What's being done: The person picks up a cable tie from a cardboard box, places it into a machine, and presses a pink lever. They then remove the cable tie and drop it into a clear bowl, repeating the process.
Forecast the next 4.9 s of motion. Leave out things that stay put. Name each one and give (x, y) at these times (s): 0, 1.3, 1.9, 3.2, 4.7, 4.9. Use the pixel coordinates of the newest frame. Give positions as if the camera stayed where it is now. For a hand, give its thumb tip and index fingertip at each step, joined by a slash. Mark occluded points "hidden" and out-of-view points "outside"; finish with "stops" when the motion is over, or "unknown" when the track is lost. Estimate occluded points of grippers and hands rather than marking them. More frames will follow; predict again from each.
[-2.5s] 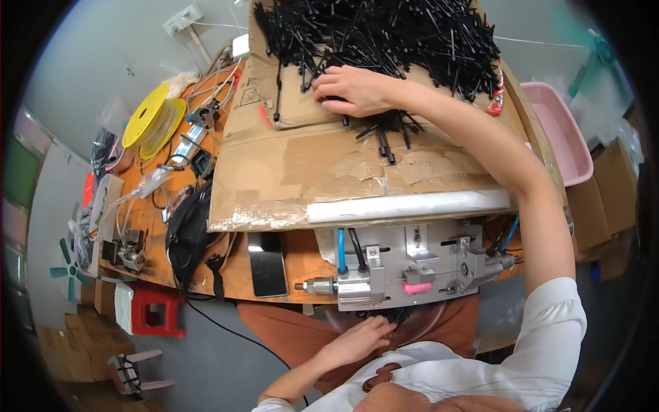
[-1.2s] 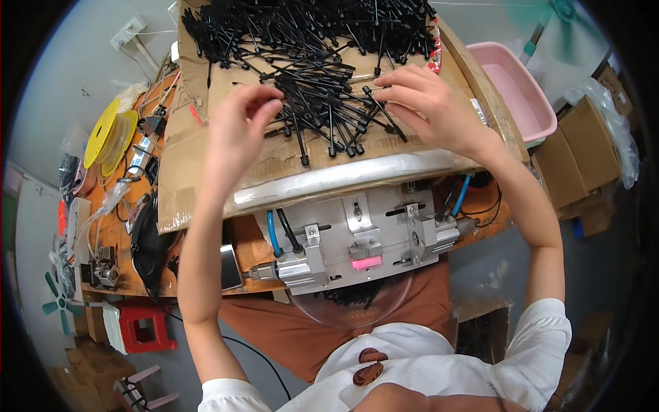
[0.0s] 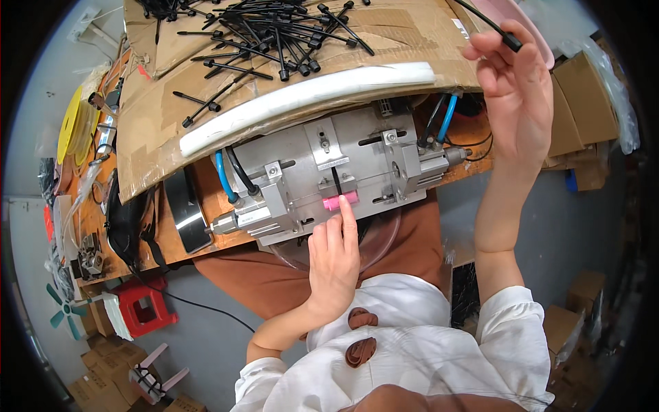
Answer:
black cable tie: (337, 182) (351, 225) hidden hidden hidden hidden
black cable tie: (486, 21) (340, 194) (334, 199) hidden hidden hidden
black cable tie: (196, 101) (196, 101) (196, 101) (209, 128) (340, 202) (340, 202)
black cable tie: (239, 69) (239, 69) (239, 69) (239, 69) (228, 102) (263, 155)
left hand: (344, 241)/(344, 199) (336, 252)/(329, 206) (353, 255)/(342, 217) (230, 180)/(226, 174) (195, 148)/(209, 130) (272, 230)/(267, 180)
right hand: (537, 56)/(500, 22) (363, 153)/(341, 132) (402, 148)/(391, 130) outside (339, 79)/(322, 50) (320, 6)/(301, 7)

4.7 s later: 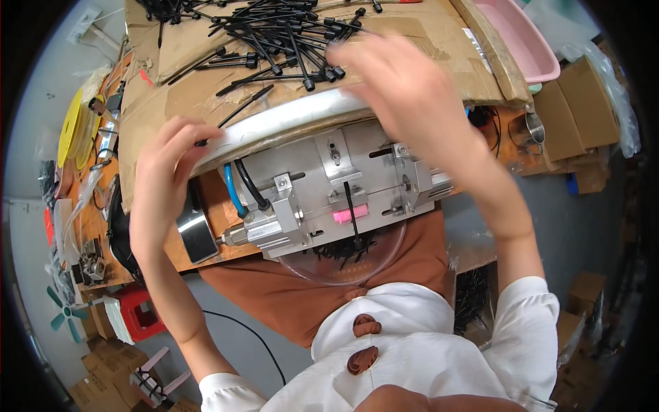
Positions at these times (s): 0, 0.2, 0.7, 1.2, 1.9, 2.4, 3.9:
black cable tie: (239, 109) (273, 165) (341, 197) hidden hidden hidden hidden
black cable tie: (270, 78) (270, 78) (270, 78) (296, 84) (339, 194) (348, 187) hidden
black cable tie: hidden hidden hidden hidden hidden (415, 215) (350, 231)
left hand: (202, 155)/(216, 136) (280, 239)/(278, 190) (352, 243)/(347, 208) (299, 90)/(289, 75) (354, 250)/(350, 210) (356, 240)/(360, 190) (339, 268)/(328, 228)
right hand: (352, 87)/(336, 57) (332, 11)/(312, 11) outside (319, 29)/(315, 21) outside (405, 230)/(411, 193) (454, 238)/(462, 180)

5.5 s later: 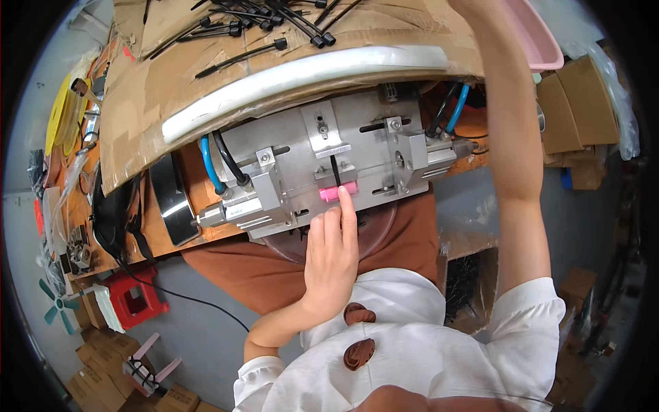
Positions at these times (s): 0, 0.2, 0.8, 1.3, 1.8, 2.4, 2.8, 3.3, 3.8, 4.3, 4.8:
black cable tie: hidden (459, 16) (337, 175) hidden hidden hidden hidden hidden hidden hidden hidden
black cable tie: (242, 58) (242, 58) (272, 84) (338, 171) hidden hidden hidden hidden hidden hidden hidden
black cable tie: hidden hidden hidden hidden hidden (264, 55) (319, 176) (332, 174) hidden hidden hidden
black cable tie: hidden hidden hidden hidden hidden hidden (367, 20) (443, 76) (337, 182) (341, 188) hidden
black cable tie: hidden hidden hidden hidden hidden hidden hidden hidden (258, 30) (240, 80) (337, 171)
left hand: (337, 236)/(342, 189) (336, 234)/(340, 188) (275, 99)/(258, 89) (341, 234)/(343, 189) (308, 43)/(302, 13) (244, 111)/(246, 92) (328, 241)/(322, 194) (335, 231)/(339, 180) (276, 34)/(264, 25) (263, 150)/(245, 95) (343, 231)/(344, 187)
right hand: outside (437, 37)/(427, 9) (362, 215)/(346, 179) outside (365, 233)/(357, 202) (351, 167)/(350, 133) (360, 13)/(339, 6) (426, 170)/(429, 149) (355, 230)/(341, 196) outside (498, 53)/(489, 34)

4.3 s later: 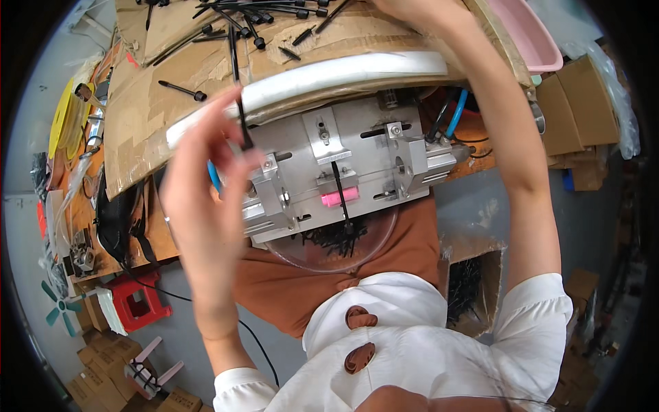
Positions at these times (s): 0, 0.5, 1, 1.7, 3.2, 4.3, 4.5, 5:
black cable tie: (238, 88) (337, 176) (340, 210) hidden hidden hidden hidden hidden
black cable tie: hidden (491, 23) (341, 189) (339, 198) stops
black cable tie: hidden hidden (250, 38) (231, 125) (205, 70) (235, 75) (224, 72) (201, 44)
left hand: (262, 158)/(243, 103) (344, 237)/(344, 193) (252, 51)/(247, 31) (239, 169)/(231, 155) (222, 119)/(217, 100) (256, 97)/(243, 82) (245, 97)/(234, 83) (183, 75)/(187, 62)
right hand: outside (498, 57)/(489, 37) (353, 241)/(350, 205) (283, 42)/(291, 28) outside outside outside (331, 8)/(332, 9)

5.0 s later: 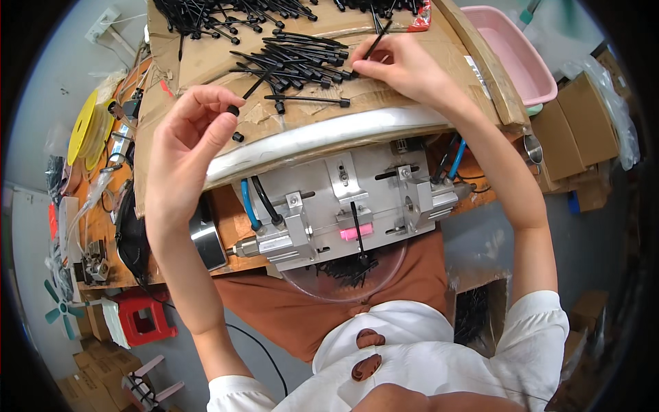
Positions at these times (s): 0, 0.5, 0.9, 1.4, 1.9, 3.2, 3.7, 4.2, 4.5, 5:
black cable tie: (250, 91) (350, 213) (352, 214) hidden hidden hidden hidden hidden hidden hidden
black cable tie: (373, 46) (417, 68) (455, 96) (354, 220) hidden hidden hidden hidden hidden hidden
black cable tie: (235, 135) (235, 135) (235, 135) (223, 139) (348, 214) hidden hidden hidden hidden hidden
black cable tie: (307, 99) (307, 99) (307, 99) (307, 99) (298, 92) (357, 229) (357, 229) (357, 229) hidden hidden
black cable tie: hidden hidden hidden hidden hidden hidden (276, 88) (255, 41) (333, 207) (351, 215)
left hand: (236, 116)/(238, 104) (357, 268)/(356, 230) (359, 262)/(357, 227) (236, 136)/(228, 132) (344, 273)/(349, 233) (317, 66)/(306, 45) (274, 94)/(282, 77) (225, 69)/(237, 52) (329, 271)/(338, 226) (351, 269)/(356, 226)
right hand: (353, 60)/(354, 61) (410, 55)/(397, 49) (442, 154)/(440, 126) (362, 266)/(356, 231) (329, 77)/(321, 66) (383, 187)/(380, 159) (292, 30)/(294, 25) (347, 32)/(353, 24) (430, 35)/(412, 27) (445, 195)/(452, 171)

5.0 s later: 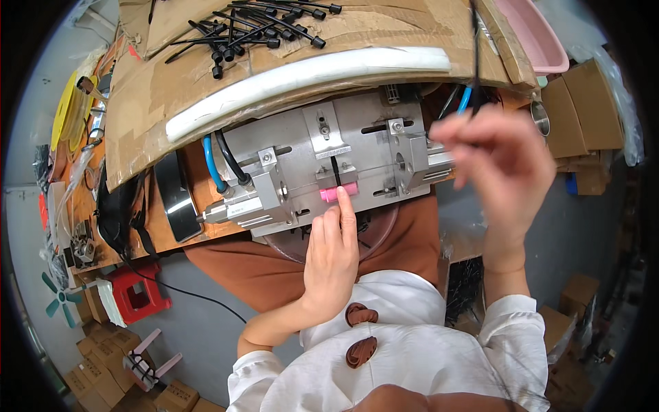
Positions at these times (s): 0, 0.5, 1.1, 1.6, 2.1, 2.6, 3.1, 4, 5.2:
black cable tie: (475, 57) (337, 181) hidden hidden hidden hidden hidden hidden hidden
black cable tie: (291, 30) (311, 45) (340, 169) hidden hidden hidden hidden hidden hidden
black cable tie: hidden hidden hidden (358, 187) (343, 180) (340, 190) (340, 190) hidden hidden
black cable tie: hidden hidden hidden hidden outside (273, 34) hidden hidden hidden
black cable tie: hidden hidden hidden hidden hidden hidden outside hidden (338, 170)
black cable tie: hidden hidden hidden hidden hidden hidden hidden (463, 128) (521, 49)
left hand: (336, 234)/(341, 185) (335, 61)/(314, 45) (336, 235)/(338, 189) (316, 24)/(295, 7) (253, 45)/(252, 22) (284, 51)/(271, 28) (266, 6)/outside (352, 167)/(366, 106) (338, 234)/(344, 186)
right hand: (449, 151)/(459, 122) (348, 233)/(340, 193) outside (367, 234)/(363, 202) (358, 228)/(347, 189) (521, 42)/(524, 44) outside (437, 141)/(440, 118) (534, 98)/(522, 66)

